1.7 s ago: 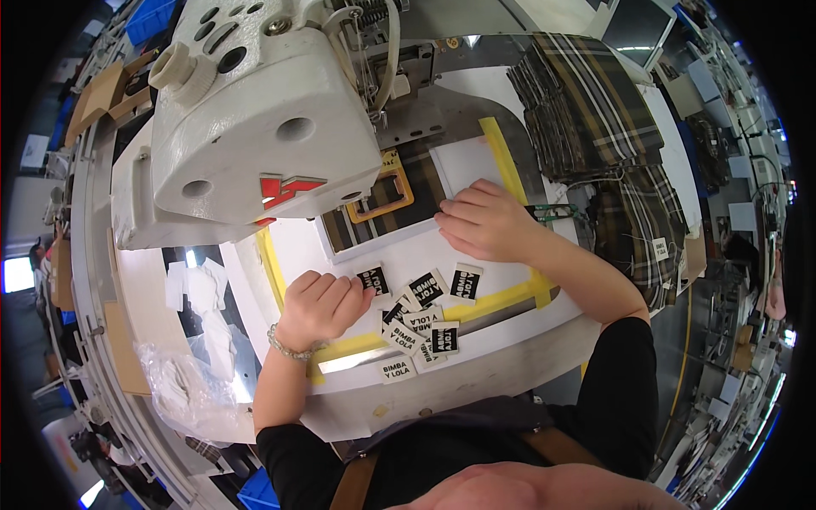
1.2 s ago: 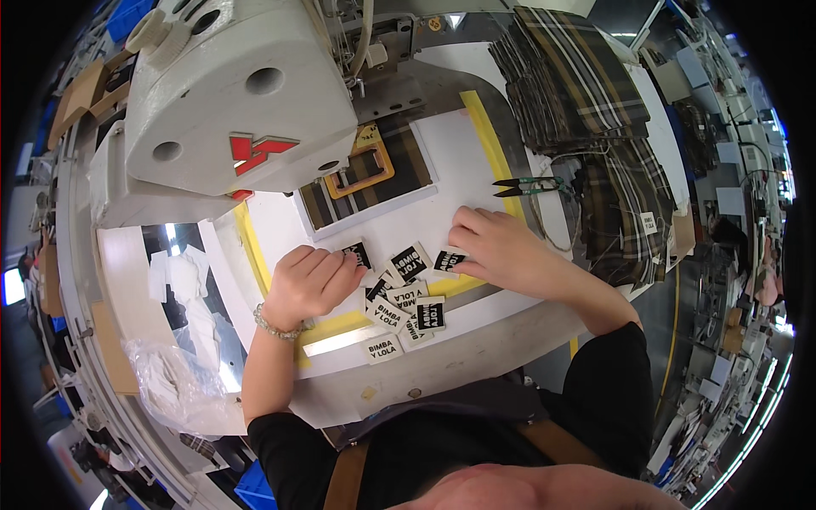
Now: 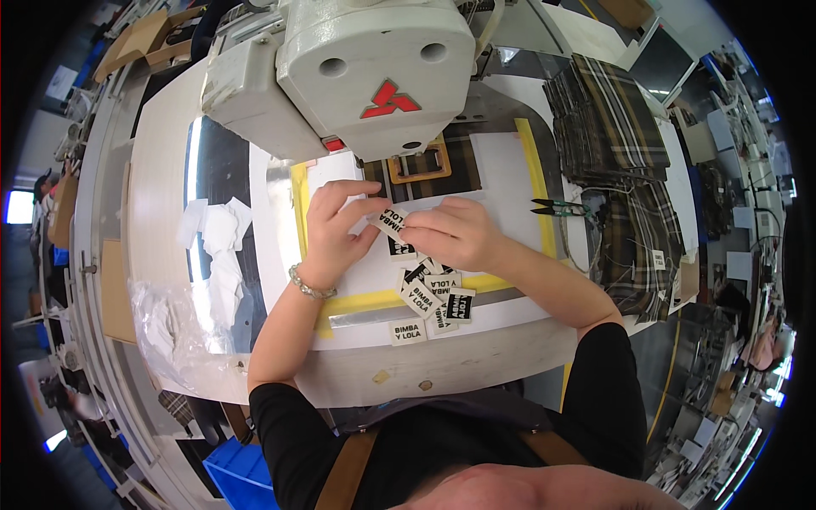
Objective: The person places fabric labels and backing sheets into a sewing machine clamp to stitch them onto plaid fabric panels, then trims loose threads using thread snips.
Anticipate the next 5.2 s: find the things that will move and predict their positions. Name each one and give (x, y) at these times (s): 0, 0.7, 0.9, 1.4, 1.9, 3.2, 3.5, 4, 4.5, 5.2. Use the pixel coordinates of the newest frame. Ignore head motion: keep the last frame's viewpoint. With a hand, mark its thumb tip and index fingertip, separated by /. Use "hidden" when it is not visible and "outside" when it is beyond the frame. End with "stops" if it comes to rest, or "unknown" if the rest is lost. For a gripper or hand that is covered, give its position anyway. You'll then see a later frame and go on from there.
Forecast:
black and white brand label: (391, 224) (399, 248) (424, 226) (429, 249) (430, 224) (427, 261) (421, 254) (410, 251) stops
left hand: (378, 214)/(385, 203) (398, 245)/(397, 235) (400, 240)/(411, 238) (391, 235)/(400, 225) (401, 224)/(413, 215) (392, 227)/(402, 215) (394, 228)/(403, 215) (391, 227)/(404, 211) (384, 221)/(386, 201) (385, 223)/(394, 206)
right hand: (417, 240)/(405, 235) (417, 247)/(423, 247) (426, 225)/(429, 222) (437, 265)/(441, 263) (443, 224)/(439, 220) (437, 288)/(430, 284) (432, 279)/(431, 277) (426, 273)/(425, 268) (470, 216)/(467, 206) (465, 210)/(469, 202)

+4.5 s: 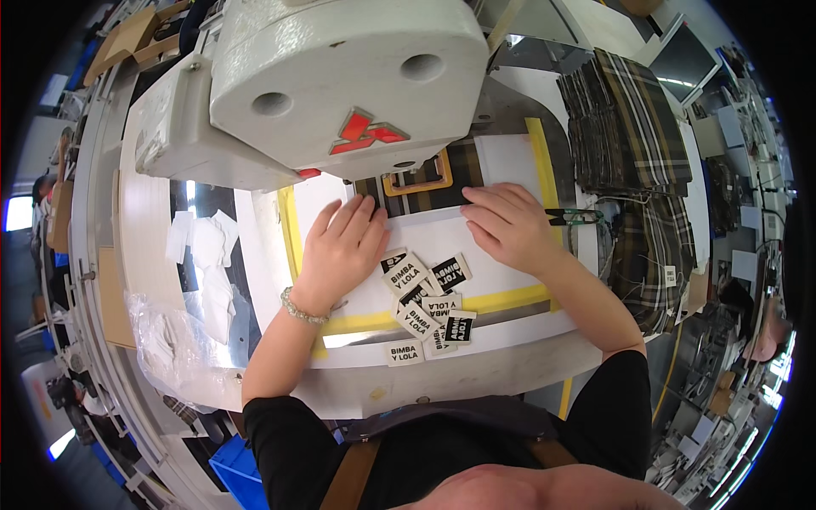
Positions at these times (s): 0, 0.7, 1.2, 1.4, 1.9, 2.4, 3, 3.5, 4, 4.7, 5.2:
black and white brand label: (449, 272) (449, 272) (449, 272) (449, 272) (449, 272) (449, 272) (449, 272) (449, 272) (443, 280) (466, 298) (436, 251)
left hand: (379, 231)/(380, 210) (379, 233)/(389, 215) (382, 232)/(385, 215) (383, 232)/(386, 214) (386, 233)/(387, 207) (387, 227)/(369, 182) (379, 229)/(374, 200) (394, 247)/(398, 232) (389, 235)/(393, 228) (442, 315)/(444, 266) (418, 250)/(425, 218)
right hand: (472, 225)/(468, 215) (467, 219)/(471, 210) (467, 221)/(468, 210) (471, 218)/(471, 209) (475, 218)/(473, 206) (475, 215)/(473, 203) (470, 215)/(472, 205) (468, 227)/(469, 211) (456, 295)/(454, 276) (462, 298)/(471, 286) (453, 254)/(460, 246)

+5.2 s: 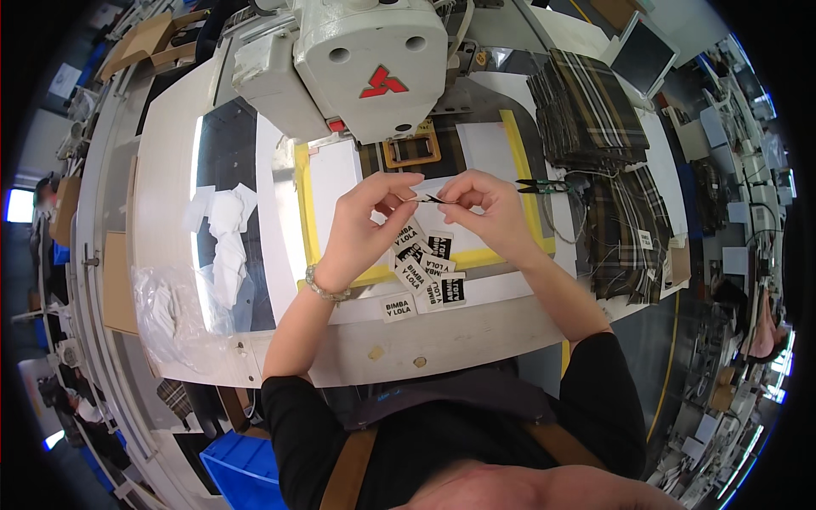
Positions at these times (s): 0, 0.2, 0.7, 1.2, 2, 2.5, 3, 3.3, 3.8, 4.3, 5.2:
black and white brand label: (427, 199) (419, 170) (415, 170) (407, 191) (408, 199) (403, 181) (405, 157) (408, 156) (408, 155) stops
left hand: (413, 208)/(418, 179) (403, 200)/(415, 188) (397, 190)/(402, 174) (401, 202)/(392, 194) (398, 211)/(400, 197) (390, 202)/(390, 195) (393, 194)/(398, 184) (396, 187)/(402, 173) (395, 190)/(404, 163) (398, 191)/(413, 162) (400, 195)/(409, 160)
right hand: (442, 214)/(448, 206) (437, 179)/(438, 175) (422, 175)/(422, 170) (408, 219)/(409, 193) (418, 223)/(404, 218) (413, 206)/(403, 196) (423, 166)/(417, 157) (424, 163)/(419, 158) (422, 178)/(420, 167) (431, 178)/(425, 160) (422, 183)/(421, 154)

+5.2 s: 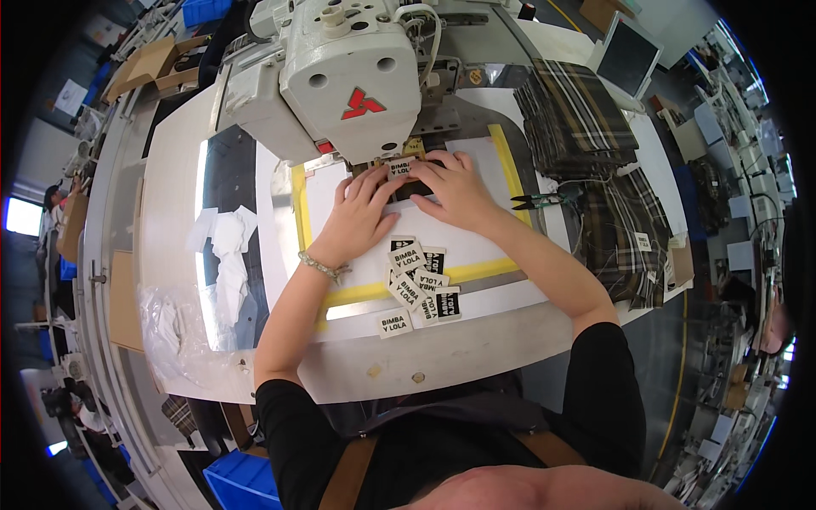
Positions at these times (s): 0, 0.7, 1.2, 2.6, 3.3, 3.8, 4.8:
left hand: (394, 213)/(401, 178) (386, 198)/(362, 157) (379, 198)/(362, 160) (385, 226)/(381, 206) (374, 203)/(362, 178) (373, 203)/(362, 175) (430, 323)/(434, 279)
right hand: (416, 201)/(413, 172) (398, 195)/(394, 175) (406, 212)/(402, 175) (457, 205)/(453, 190) (456, 202)/(448, 185) (453, 200)/(449, 187) (436, 309)/(417, 268)

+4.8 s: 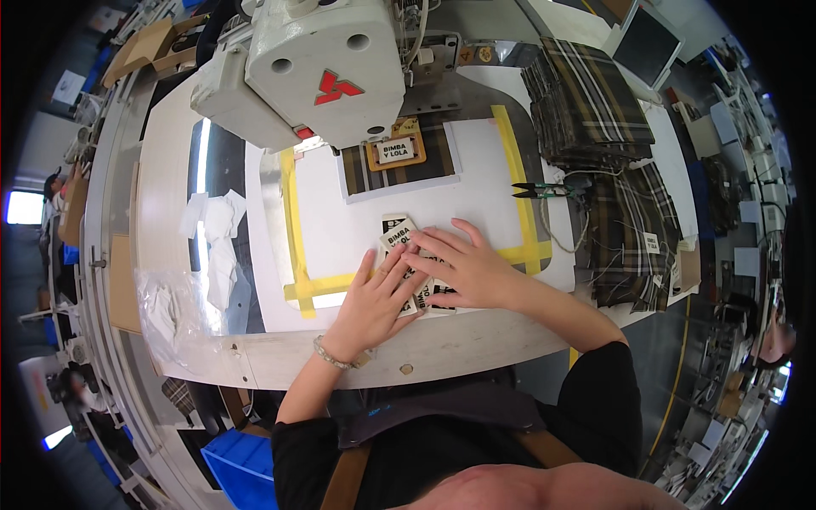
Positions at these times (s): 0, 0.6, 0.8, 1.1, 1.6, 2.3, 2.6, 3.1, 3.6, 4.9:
black and white brand label: (395, 150) (395, 150) (395, 150) (393, 151) (393, 150) (394, 152) (393, 151) (392, 147) hidden (373, 156)
left hand: (422, 313)/(428, 267) (430, 301)/(419, 233) (394, 236)/(367, 172) (382, 193)/(361, 144) (374, 180)/(358, 146) (369, 173)/(358, 146) (367, 172)/(358, 145) (365, 170)/(357, 145) (363, 160)/(354, 144) (360, 194)/(369, 168)
right hand: (429, 299)/(410, 256) (425, 233)/(416, 189) (413, 193)/(406, 165) (396, 185)/(390, 159) (398, 181)/(391, 158) (398, 178)/(395, 159) (399, 178)/(394, 158) (400, 169)/(398, 156) (400, 155)/(398, 145) (391, 189)/(383, 178)

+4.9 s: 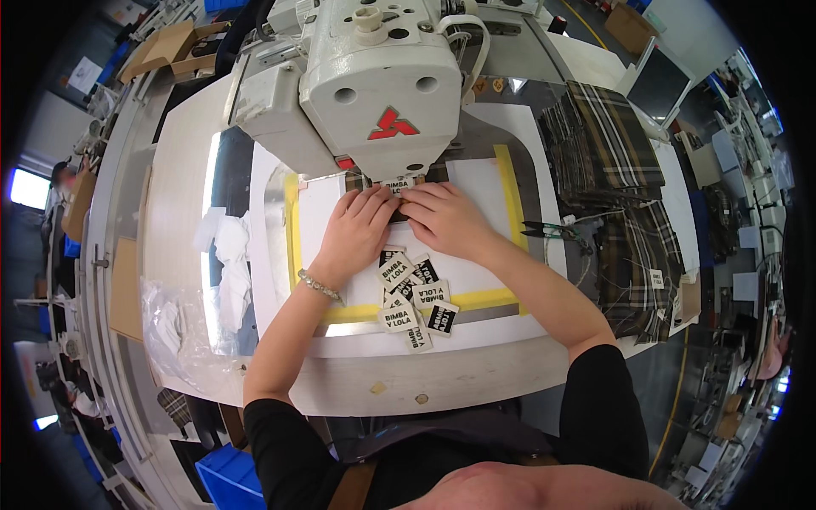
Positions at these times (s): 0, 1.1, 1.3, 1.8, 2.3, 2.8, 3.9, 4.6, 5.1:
black and white brand label: (398, 187) (417, 190) (417, 192) (406, 194) (405, 190) hidden (420, 184) (422, 182) hidden
plaid fabric panel: (398, 204) (398, 204) (398, 204) (398, 204) (398, 204) (398, 204) (398, 204) (426, 193) (417, 200)
green and black thread snips: (549, 231) (549, 231) (549, 231) (549, 231) (549, 231) (549, 231) (562, 222) (578, 225) (547, 208)
left hand: (382, 224)/(393, 199) (388, 218)/(409, 199) (392, 212)/(409, 196) (389, 212)/(395, 200) (393, 210)/(402, 196) (382, 199)/(389, 187) (366, 234)/(366, 202) (373, 218)/(383, 206) (388, 247)/(396, 236)
right hand: (413, 221)/(406, 210) (426, 216)/(429, 212) (427, 213)/(424, 202) (420, 216)/(416, 204) (414, 217)/(416, 210) (411, 220)/(426, 223) (527, 238)/(535, 235) (572, 249)/(592, 240) (544, 213)/(555, 201)

